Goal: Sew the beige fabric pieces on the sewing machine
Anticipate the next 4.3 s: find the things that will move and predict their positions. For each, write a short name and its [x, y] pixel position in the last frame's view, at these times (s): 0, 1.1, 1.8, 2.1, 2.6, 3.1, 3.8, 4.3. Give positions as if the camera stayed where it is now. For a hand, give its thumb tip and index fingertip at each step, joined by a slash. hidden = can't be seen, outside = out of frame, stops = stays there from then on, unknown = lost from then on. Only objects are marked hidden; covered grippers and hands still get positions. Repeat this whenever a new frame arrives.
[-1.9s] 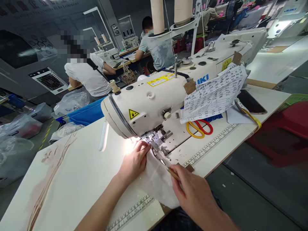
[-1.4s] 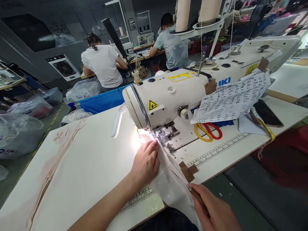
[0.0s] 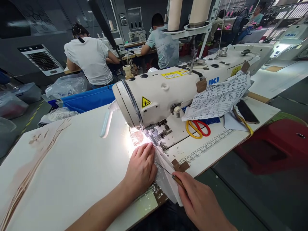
sheer beige fabric piece: [164, 172] [155, 166] [157, 160] [146, 143] [139, 141] [136, 138] [128, 130] [128, 129]
wooden-handled awl: [175, 178] [166, 169] [172, 167] [175, 163] [176, 164] [176, 163] [155, 161] [153, 155]
left hand: [153, 160]/[156, 148] [147, 152]/[152, 145] [153, 157]/[155, 147] [151, 158]/[154, 147] [152, 159]/[155, 148] [152, 158]/[155, 147] [147, 151]/[150, 146] [145, 150]/[150, 143]
right hand: [183, 182]/[172, 177] [172, 174]/[163, 169] [177, 172]/[169, 168] [179, 168]/[173, 166] [178, 169]/[173, 167] [178, 169]/[173, 162] [155, 162]/[150, 161] [154, 159]/[151, 157]

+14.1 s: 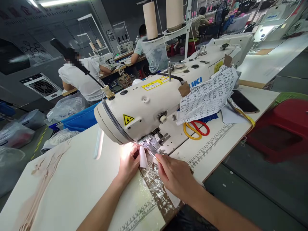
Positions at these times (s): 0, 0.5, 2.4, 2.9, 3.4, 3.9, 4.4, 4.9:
sheer beige fabric piece: [144, 158] [146, 158] [164, 174] [165, 174] [169, 183] [169, 186] [167, 187] [163, 186]
wooden-handled awl: [157, 160] [156, 157] hidden hidden hidden [182, 177] [176, 172] [169, 167]
left hand: [143, 149]/[143, 154] [143, 150]/[143, 151] [148, 165]/[154, 153] [142, 165]/[150, 152] [145, 162]/[151, 153] [142, 160]/[151, 155] stops

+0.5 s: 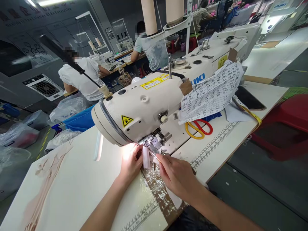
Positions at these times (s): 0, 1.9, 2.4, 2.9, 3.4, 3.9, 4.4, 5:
sheer beige fabric piece: [147, 158] [165, 175] [167, 175] [171, 184] [171, 188] [169, 189] [165, 188] [161, 186]
wooden-handled awl: [157, 158] hidden hidden hidden [185, 178] [178, 173] [171, 168] [164, 166]
left hand: [144, 150]/[144, 151] [149, 165]/[155, 153] [143, 166]/[151, 152] [146, 162]/[152, 153] [143, 160]/[152, 155] [143, 160]/[151, 156] [144, 162]/[152, 156] [142, 162]/[148, 152]

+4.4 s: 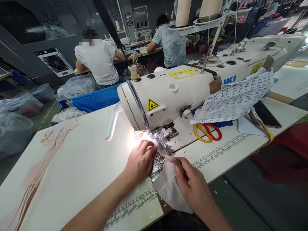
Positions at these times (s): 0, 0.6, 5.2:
sheer beige fabric piece: [168, 180] [164, 177] [155, 185]
wooden-handled awl: [177, 162] [170, 159] hidden
left hand: [151, 152]/[159, 148] [148, 151]/[155, 144] outside
right hand: [176, 166]/[169, 165] [172, 163]/[165, 161] [181, 226]/outside

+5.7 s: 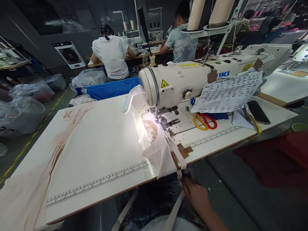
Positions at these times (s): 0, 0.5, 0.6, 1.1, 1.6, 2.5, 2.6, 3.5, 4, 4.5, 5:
sheer beige fabric piece: [159, 151] [159, 151] [159, 151] [160, 148] [161, 149] [164, 150] [163, 150] [160, 149] [158, 152] [154, 137] [159, 144]
wooden-handled awl: hidden [208, 194] [195, 177] [173, 156] [178, 157] [182, 153] [180, 150] [174, 143] [165, 149] [153, 152] [168, 132]
pale elastic strip: [180, 180] [175, 144] [175, 144] [175, 144] [175, 144] [175, 144] [175, 144] [175, 144] [175, 144] [175, 144] hidden
right hand: [186, 182]/[181, 183] [198, 187]/[191, 180] [191, 174]/[184, 167] [176, 158]/[172, 156] [177, 158]/[174, 157] [184, 153]/[181, 153] [178, 151]/[179, 154] [171, 144]/[167, 146] [164, 151]/[157, 150] [154, 154]/[144, 153] [172, 136]/[166, 132]

